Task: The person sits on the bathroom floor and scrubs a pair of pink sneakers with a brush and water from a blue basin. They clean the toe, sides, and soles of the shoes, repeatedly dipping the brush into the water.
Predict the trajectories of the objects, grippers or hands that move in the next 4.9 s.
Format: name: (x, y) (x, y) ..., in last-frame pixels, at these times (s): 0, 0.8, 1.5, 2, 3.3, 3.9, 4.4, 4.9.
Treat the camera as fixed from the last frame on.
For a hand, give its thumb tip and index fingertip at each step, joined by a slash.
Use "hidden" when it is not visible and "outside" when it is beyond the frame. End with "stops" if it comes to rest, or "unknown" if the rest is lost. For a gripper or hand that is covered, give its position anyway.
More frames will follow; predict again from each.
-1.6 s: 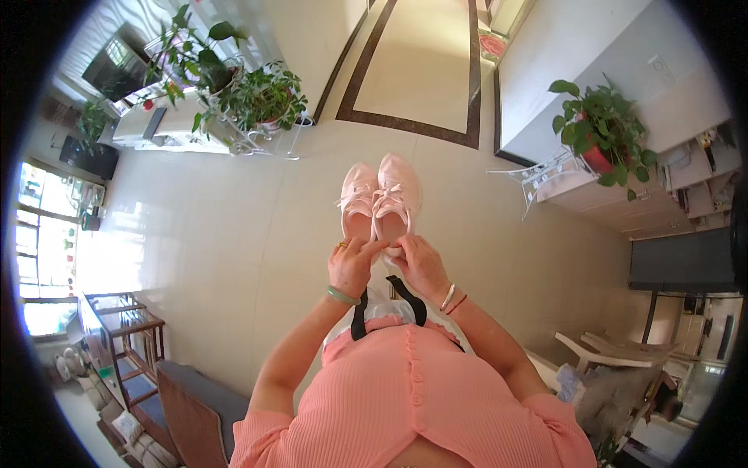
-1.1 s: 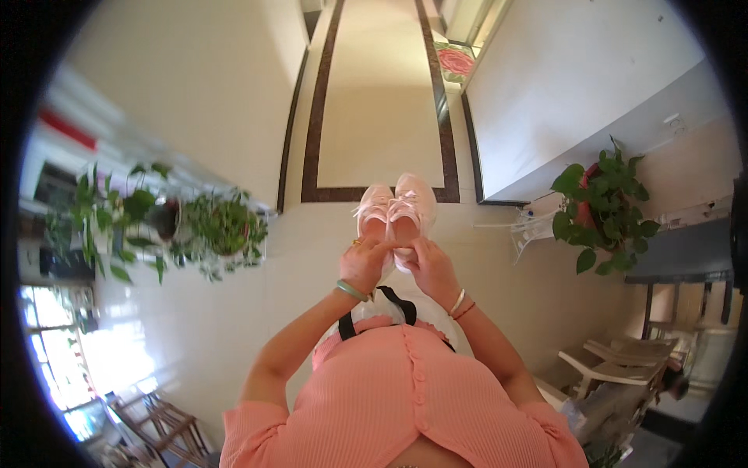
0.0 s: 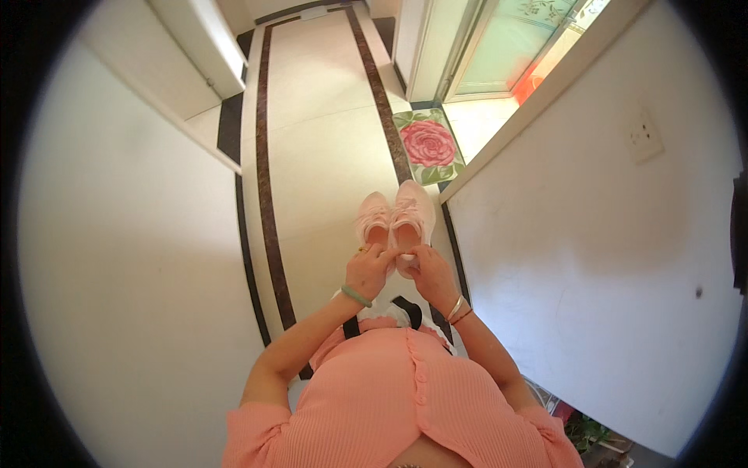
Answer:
pink sneaker: (411, 222) (480, 79) (535, 78) (575, 85) (646, 132) (644, 126) (651, 129) (665, 142)
pink sneaker: (374, 225) (456, 71) (516, 69) (560, 75) (640, 126) hidden hidden (659, 135)
left hand: (389, 259)/(401, 250) (458, 90)/(465, 88) (508, 81)/(517, 78) (552, 83)/(555, 80) (632, 120)/(635, 120) (636, 117)/(638, 116) (645, 122)/(646, 121) (660, 138)/(661, 137)
right hand: (412, 265)/(413, 251) (468, 97)/(474, 91) (518, 75)/(524, 77) (562, 78)/(566, 77) (654, 135)/(649, 138) (655, 134)/(651, 136) (657, 141)/(655, 142) (668, 151)/(666, 151)

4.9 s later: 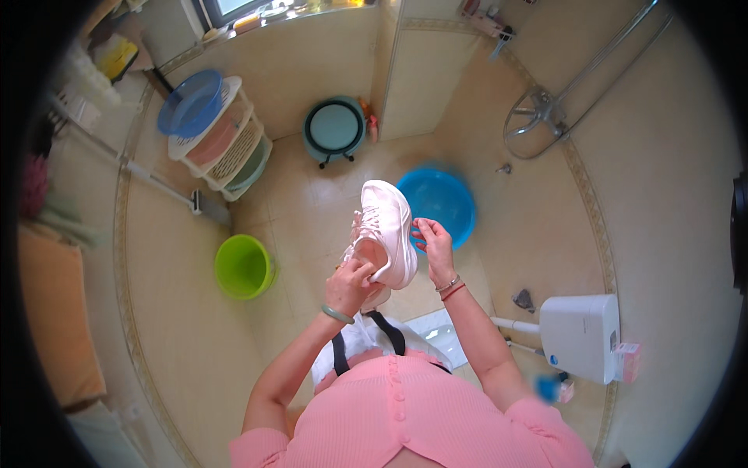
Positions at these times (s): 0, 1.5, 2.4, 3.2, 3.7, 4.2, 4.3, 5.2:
pink sneaker: (385, 234) (457, 90) (454, 93) (410, 135) (343, 203) (312, 208) (312, 211) (364, 196)
pink sneaker: (369, 292) (440, 87) (440, 88) (399, 111) (342, 177) (308, 192) (309, 194) (329, 189)
light blue scrub brush with black bristles: (500, 46) (498, 34) (507, 24) (496, 81) (411, 228) (374, 217) (371, 216) (415, 204)
left hand: (376, 282)/(373, 274) (441, 107)/(444, 98) (441, 108)/(441, 100) (386, 144)/(389, 142) (318, 196)/(322, 197) (294, 215)/(297, 216) (295, 218)/(299, 219) (365, 207)/(371, 188)
right hand: (422, 220)/(415, 221) (521, 45)/(521, 41) (527, 35)/(524, 34) (535, 88)/(530, 87) (410, 229)/(408, 230) (368, 217)/(369, 218) (365, 215)/(365, 216) (412, 221)/(416, 212)

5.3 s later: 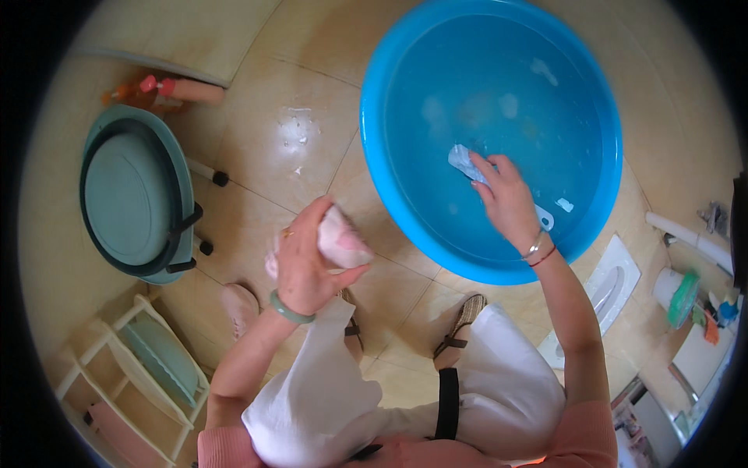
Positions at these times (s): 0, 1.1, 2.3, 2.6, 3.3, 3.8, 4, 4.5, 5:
pink sneaker: (327, 243) (386, 229) (387, 227) (389, 234) (384, 233) (388, 227) (383, 228) (377, 228) (385, 227)
light blue scrub brush with black bristles: (497, 185) (474, 219) (481, 213) (463, 224) (469, 231) (453, 219) (468, 223) (467, 224) (481, 217)
left hand: (360, 268)/(330, 200) (415, 251)/(403, 172) (405, 255)/(408, 180) (403, 256)/(407, 183) (401, 262)/(396, 181) (400, 255)/(398, 178) (397, 256)/(394, 178) (395, 262)/(393, 180) (397, 262)/(401, 178)
right hand: (477, 183)/(471, 152) (463, 228)/(457, 193) (471, 231)/(462, 207) (453, 238)/(445, 212) (467, 245)/(461, 201) (443, 213)/(436, 177) (459, 229)/(453, 188) (455, 227)/(440, 199) (462, 228)/(462, 185)

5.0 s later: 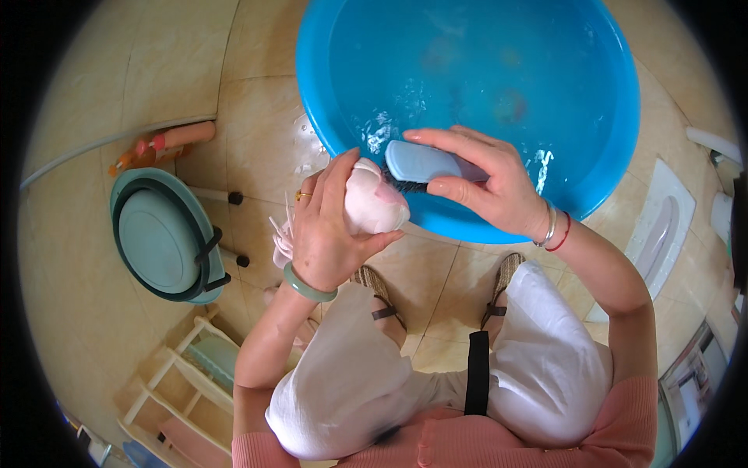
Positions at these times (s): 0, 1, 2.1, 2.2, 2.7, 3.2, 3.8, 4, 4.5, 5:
pink sneaker: (360, 205) (362, 207) (369, 197) (373, 197) (368, 201) (363, 207) (355, 206) (355, 212) (351, 212) (372, 204)
light blue scrub brush with black bristles: (450, 167) (480, 130) (439, 134) (447, 139) (428, 116) (451, 167) (457, 193) (435, 183) (489, 140) (471, 209)
left hand: (389, 237)/(356, 152) (390, 236)/(364, 151) (393, 224)/(365, 144) (393, 225)/(366, 143) (388, 231)/(368, 146) (394, 240)/(358, 150) (396, 244)/(356, 154) (394, 244)/(349, 156) (396, 255)/(342, 159) (406, 233)/(366, 150)
right hand: (432, 186)/(413, 138) (448, 148)/(452, 115) (391, 153)/(399, 154) (399, 164)/(406, 157) (389, 131)/(406, 115) (435, 177)/(412, 132) (443, 196)/(414, 157) (418, 199)/(388, 150) (452, 150)/(436, 119) (461, 203)/(437, 145)

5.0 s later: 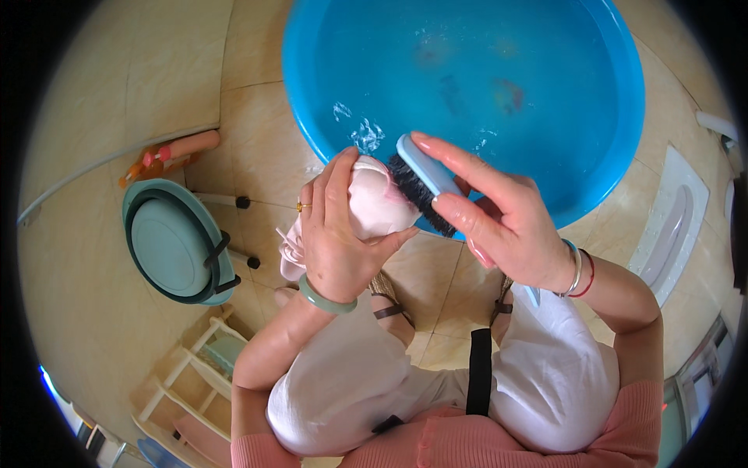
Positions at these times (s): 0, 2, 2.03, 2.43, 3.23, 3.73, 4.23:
pink sneaker: (362, 205) (363, 197) (365, 202) (339, 214) (346, 217) (339, 212) (361, 185)
light blue scrub brush with black bristles: (456, 207) (450, 157) (457, 146) (489, 163) (439, 158) (488, 127) (469, 149)
left hand: (401, 232)/(352, 152) (399, 236)/(369, 149) (399, 238)/(373, 152) (393, 234)/(430, 202) (413, 238)/(441, 222) (401, 231)/(426, 212) (401, 218)/(377, 130)
right hand: (444, 201)/(417, 142) (436, 153)/(416, 118) (443, 144)/(425, 110) (476, 161)/(457, 121) (425, 178)/(390, 147) (474, 137)/(456, 105) (459, 157)/(443, 102)

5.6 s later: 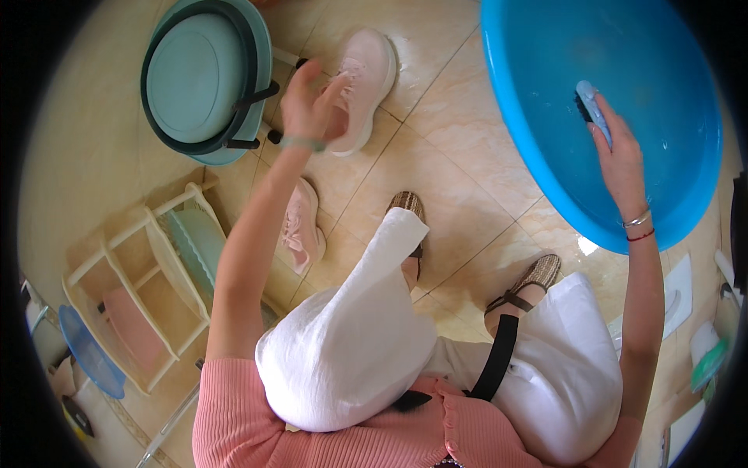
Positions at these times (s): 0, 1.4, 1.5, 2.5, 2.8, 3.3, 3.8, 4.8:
pink sneaker: (300, 225) (486, 126) (498, 129) (502, 138) (502, 144) (496, 126) (502, 121) (502, 135)
light blue scrub brush with black bristles: (600, 124) (611, 138) (611, 143) (594, 157) (597, 151) (605, 155) (612, 141) (604, 145)
left hand: (341, 90)/(308, 71) (516, 171)/(502, 61) (522, 169)/(523, 66) (529, 175)/(534, 84) (525, 176)/(532, 86) (535, 171)/(518, 71) (544, 167)/(512, 66) (527, 177)/(529, 77)
right hand: (592, 124)/(593, 89) (605, 131)/(609, 101) (606, 140)/(608, 105) (575, 165)/(577, 121) (576, 166)/(581, 114) (585, 159)/(594, 114) (588, 146)/(601, 100) (594, 139)/(593, 102)

